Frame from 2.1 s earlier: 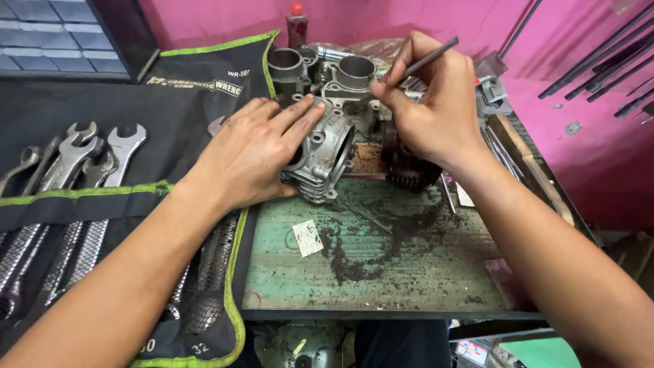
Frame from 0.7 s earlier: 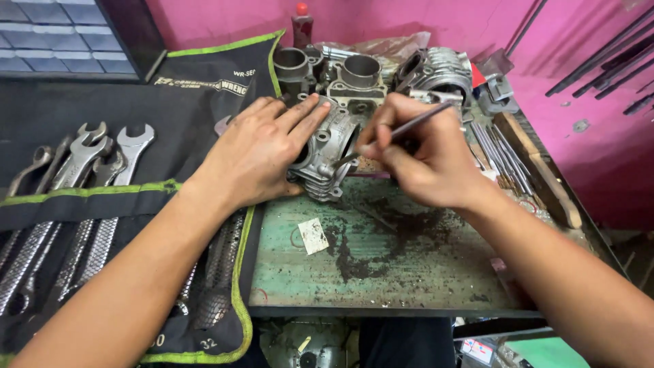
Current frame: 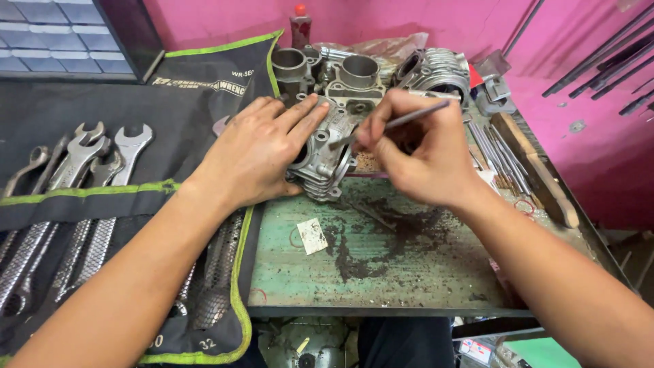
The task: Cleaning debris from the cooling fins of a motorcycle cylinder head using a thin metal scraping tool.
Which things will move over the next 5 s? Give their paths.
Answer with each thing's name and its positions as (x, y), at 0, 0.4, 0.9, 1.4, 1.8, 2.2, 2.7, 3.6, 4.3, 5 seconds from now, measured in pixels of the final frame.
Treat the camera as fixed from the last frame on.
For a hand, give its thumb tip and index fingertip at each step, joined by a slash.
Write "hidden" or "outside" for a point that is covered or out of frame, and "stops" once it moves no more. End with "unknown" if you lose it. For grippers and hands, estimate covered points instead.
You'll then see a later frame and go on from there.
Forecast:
thin metal scraping tool: (389, 125) (396, 151) (401, 131) (401, 115) (396, 106) (407, 100) (403, 117) (377, 118) (383, 124) (383, 128)
left hand: (295, 197)/(325, 103) (294, 197)/(324, 104) (294, 196)/(324, 104) (297, 200)/(329, 99) (301, 203)/(312, 83) (303, 206)/(318, 97) (316, 206)/(321, 86) stops
right hand: (377, 136)/(371, 146) (368, 154)/(353, 161) (375, 130)/(356, 136) (366, 125)/(368, 125) (365, 113)/(363, 116) (377, 107)/(372, 109) (380, 126)/(372, 134) (352, 131)/(349, 131) (350, 130)/(357, 129) (348, 132)/(357, 142)

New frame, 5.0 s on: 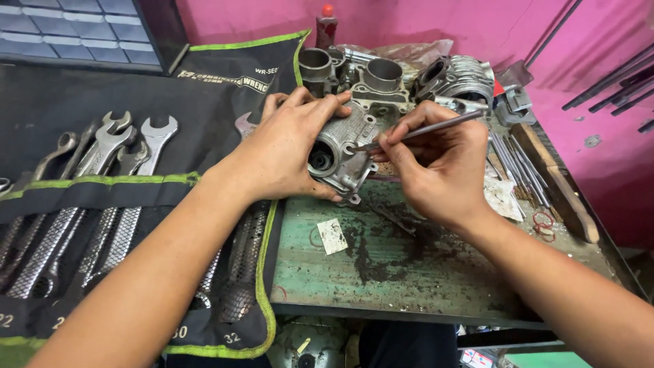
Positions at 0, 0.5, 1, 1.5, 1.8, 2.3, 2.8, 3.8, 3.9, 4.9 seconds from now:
thin metal scraping tool: (417, 133) (414, 140) (384, 85) (384, 95) (380, 89) (382, 91) (376, 103) (380, 109) stops
right hand: (381, 134)/(390, 145) (387, 147)/(387, 155) (356, 117)/(364, 108) (367, 125)/(366, 124) (361, 94)/(366, 96) (358, 105)/(364, 99) (354, 117)/(362, 113) (356, 125)/(362, 127) (358, 124)/(360, 125) (354, 130)/(357, 131)

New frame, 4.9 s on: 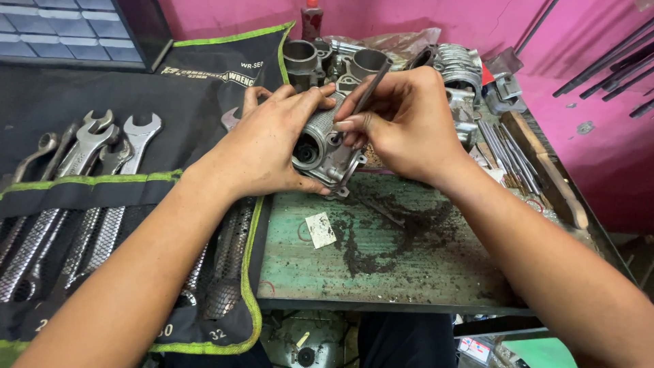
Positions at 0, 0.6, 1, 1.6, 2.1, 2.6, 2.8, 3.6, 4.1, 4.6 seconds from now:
thin metal scraping tool: (363, 101) (352, 102) (354, 93) (374, 77) (377, 75) (373, 84) (370, 87) (387, 106) (404, 130) (392, 148)
left hand: (329, 201)/(335, 87) (328, 201)/(334, 87) (328, 200)/(333, 85) (327, 202)/(333, 87) (328, 201)/(334, 87) (327, 201)/(333, 87) (328, 201)/(334, 87) (328, 202)/(333, 85) (327, 204)/(335, 87) (319, 201)/(333, 103)
right hand: (336, 122)/(339, 123) (319, 128)/(335, 118) (330, 105)/(340, 106) (356, 76)/(360, 82) (357, 77)/(365, 77) (368, 92)/(364, 92) (365, 91)/(359, 94) (389, 110)/(374, 115) (397, 117)/(393, 133) (376, 146)/(377, 154)

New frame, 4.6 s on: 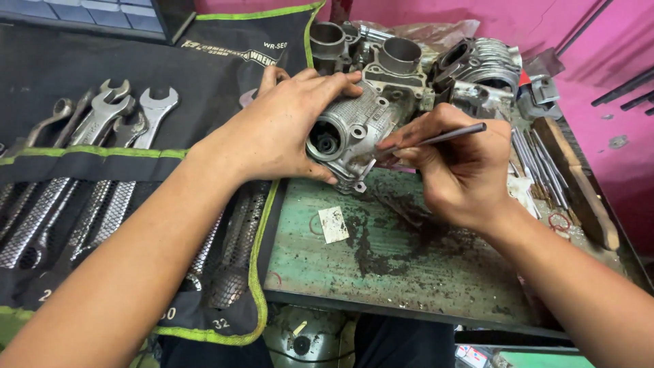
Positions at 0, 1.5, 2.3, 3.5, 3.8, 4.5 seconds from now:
thin metal scraping tool: (421, 143) (472, 95) (475, 88) (461, 141) (470, 130) (447, 124)
right hand: (403, 140)/(404, 148) (449, 93)/(462, 100) (454, 82)/(470, 91) (454, 124)/(427, 147) (465, 116)/(430, 138) (453, 116)/(428, 135)

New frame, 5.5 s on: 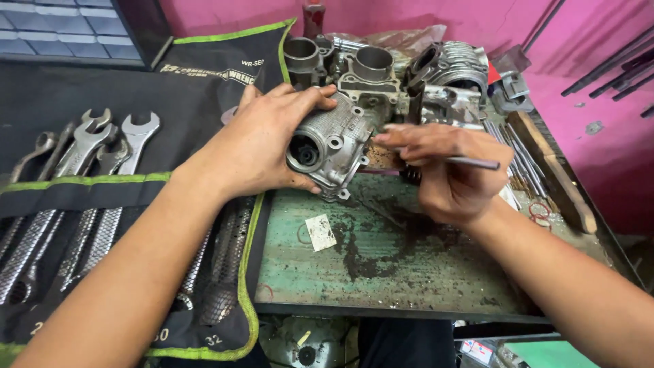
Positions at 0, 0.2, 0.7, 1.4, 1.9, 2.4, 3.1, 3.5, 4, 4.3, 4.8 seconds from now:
thin metal scraping tool: (434, 155) (422, 171) (424, 126) (419, 103) (439, 94) (454, 89) (444, 101) (441, 99) (442, 106) (432, 144) (450, 144)
left hand: (320, 202)/(337, 92) (319, 202)/(336, 91) (319, 203)/(336, 92) (348, 196)/(328, 113) (342, 201)/(335, 101) (339, 211)/(355, 118) (332, 205)/(341, 118) (330, 200)/(333, 125) (329, 196)/(337, 129) stops
right hand: (415, 140)/(406, 159) (407, 156)/(390, 171) (423, 121)/(408, 134) (415, 99)/(411, 104) (427, 95)/(424, 100) (409, 95)/(435, 94) (402, 104)/(438, 100) (396, 111)/(413, 108) (398, 108)/(422, 112) (397, 147)/(419, 154) (410, 149)/(437, 154)

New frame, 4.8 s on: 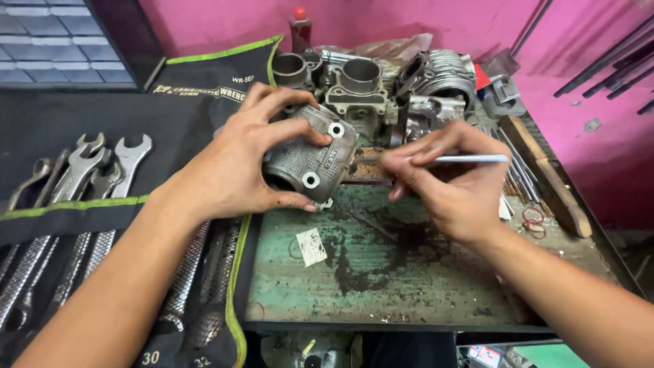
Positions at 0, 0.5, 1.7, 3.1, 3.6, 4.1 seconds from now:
right hand: (391, 166)/(417, 170) (385, 165)/(411, 164) (395, 146)/(426, 160) (379, 166)/(408, 170) (397, 150)/(429, 162) (389, 159)/(417, 168)

